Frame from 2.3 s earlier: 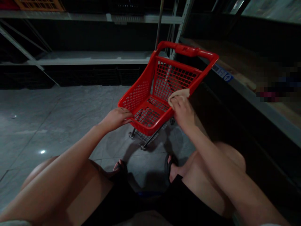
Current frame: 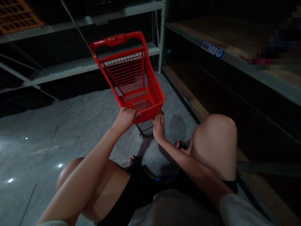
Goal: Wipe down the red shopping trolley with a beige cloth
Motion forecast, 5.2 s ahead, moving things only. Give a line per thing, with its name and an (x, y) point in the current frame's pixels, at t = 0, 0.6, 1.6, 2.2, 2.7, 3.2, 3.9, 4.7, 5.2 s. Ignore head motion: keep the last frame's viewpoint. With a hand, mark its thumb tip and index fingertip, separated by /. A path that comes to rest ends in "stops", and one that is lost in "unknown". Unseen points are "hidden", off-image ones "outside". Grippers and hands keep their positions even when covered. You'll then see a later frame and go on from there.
red shopping trolley: (132, 85) (128, 85) (122, 85) (122, 87) (124, 85) (123, 85) (123, 85) (123, 85) (122, 90)
beige cloth: hidden (162, 111) (156, 115) (152, 121) (143, 127) (145, 124) (157, 115) (168, 98) (165, 113)
left hand: (140, 114)/(135, 117) (141, 114)/(145, 112) (141, 115)/(142, 115) (139, 115)/(142, 114) (140, 114)/(140, 118) (140, 114)/(140, 118) (140, 114)/(140, 118) (145, 120)/(145, 119) (136, 114)/(129, 111)

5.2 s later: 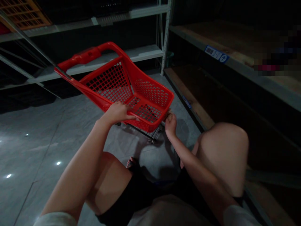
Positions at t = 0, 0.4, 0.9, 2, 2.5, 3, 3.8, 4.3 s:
red shopping trolley: (125, 92) (122, 93) (117, 98) (114, 101) (112, 102) (112, 105) (109, 107) (109, 106)
beige cloth: (167, 116) (165, 120) (166, 112) hidden (147, 107) (169, 100) (164, 103) (161, 108)
left hand: (138, 116)/(131, 113) (145, 112)/(136, 111) (136, 107)/(133, 108) (131, 109)/(131, 107) (135, 108)/(134, 107) (136, 108)/(137, 106) stops
right hand: (168, 117)/(167, 112) (162, 124)/(164, 118) (165, 117)/(165, 113) unknown

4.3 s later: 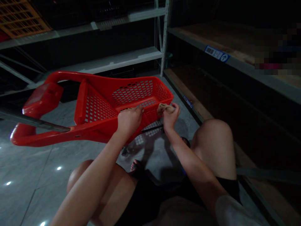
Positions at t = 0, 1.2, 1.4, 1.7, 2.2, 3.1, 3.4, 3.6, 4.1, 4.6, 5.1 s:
red shopping trolley: (113, 109) (112, 110) (112, 109) (112, 110) (112, 109) (114, 104) (108, 104) (112, 102) (115, 96) (114, 99) (118, 97)
beige cloth: (165, 109) (174, 106) (165, 111) (150, 122) (155, 117) (144, 100) (156, 89) (140, 92) (116, 108) (139, 95) (133, 122)
left hand: (142, 111)/(141, 109) (142, 112)/(141, 110) (140, 114)/(142, 109) (138, 115)/(142, 107) (126, 114)/(123, 117) (131, 109)/(133, 109) (106, 111)/(111, 110) (92, 106)/(92, 106) (101, 101)/(91, 111) (98, 101)/(90, 112) (95, 101)/(87, 114)
right hand: (165, 111)/(170, 104) (172, 111)/(175, 104) (162, 115)/(164, 109) (150, 126)/(151, 120) (152, 120)/(155, 116) (145, 105)/(142, 99) (158, 92)/(154, 89) (144, 95)/(139, 93) (122, 110)/(116, 107) (140, 100)/(139, 95) (133, 124)/(129, 125)

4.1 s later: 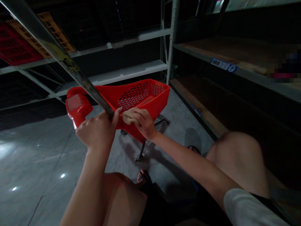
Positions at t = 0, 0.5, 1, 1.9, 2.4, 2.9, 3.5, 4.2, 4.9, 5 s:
beige cloth: (129, 117) (149, 104) (143, 130) (133, 133) (142, 129) (162, 108) (171, 99) (151, 115) (131, 50) (125, 20)
left hand: (118, 110)/(107, 119) (115, 110)/(107, 120) (112, 110)/(103, 122) (114, 109)/(104, 120) (113, 110)/(105, 123) (113, 111)/(107, 125) (115, 112)/(108, 125) (121, 106)/(113, 118) (122, 102)/(124, 110) (125, 102)/(124, 113)
right hand: (135, 118)/(129, 116) (150, 109)/(149, 104) (142, 132)/(139, 133) (134, 134)/(130, 132) (143, 131)/(140, 128) (157, 114)/(157, 111) (172, 102)/(172, 98) (151, 117)/(150, 114) (128, 53)/(127, 25) (119, 23)/outside

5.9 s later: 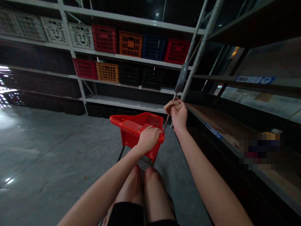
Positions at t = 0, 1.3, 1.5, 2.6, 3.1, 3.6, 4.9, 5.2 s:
red shopping trolley: (140, 131) (158, 143) (157, 141) (157, 137) (160, 134) (159, 134) (157, 140) (156, 139)
beige cloth: (172, 106) (186, 141) (181, 139) (165, 132) (187, 126) (178, 130) (186, 145) (171, 142)
left hand: (159, 131)/(158, 134) (143, 133)/(136, 139) (143, 133)/(135, 139) (152, 134)/(149, 135) (171, 142)/(169, 145) (172, 142)/(172, 141) (153, 136)/(152, 141) (155, 138)/(154, 143)
right hand: (170, 109)/(172, 100) (191, 145)/(186, 140) (173, 145)/(170, 138) (165, 142)/(159, 133) (195, 128)/(190, 128) (182, 141)/(177, 134) (182, 152)/(182, 141) (164, 149)/(163, 139)

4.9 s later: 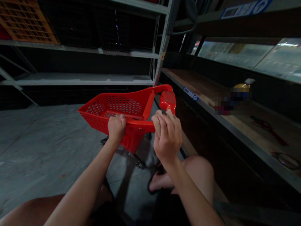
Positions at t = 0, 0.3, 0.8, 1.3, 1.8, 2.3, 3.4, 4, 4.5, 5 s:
red shopping trolley: (129, 118) (128, 118) (128, 123) (129, 130) (131, 123) (135, 119) (133, 120) (131, 120) (133, 121) (129, 120)
beige cloth: (161, 119) (144, 118) (173, 122) (159, 120) (165, 113) (158, 91) (157, 94) (174, 122) (122, 121) (151, 147)
left hand: (122, 115)/(125, 120) (126, 116)/(127, 122) (134, 121)/(134, 126) (156, 126)/(152, 114) (160, 120)/(167, 114) (157, 93)/(156, 93) (155, 94)/(157, 96) (165, 126)/(177, 118) (120, 128)/(124, 120) (147, 149)/(150, 147)
right hand: (158, 129)/(156, 114) (136, 128)/(132, 116) (170, 131)/(166, 119) (164, 118)/(161, 106) (171, 107)/(167, 100) (174, 111)/(168, 99) (168, 110)/(163, 100) (166, 109)/(157, 107) (163, 114)/(158, 118) (165, 117)/(162, 123)

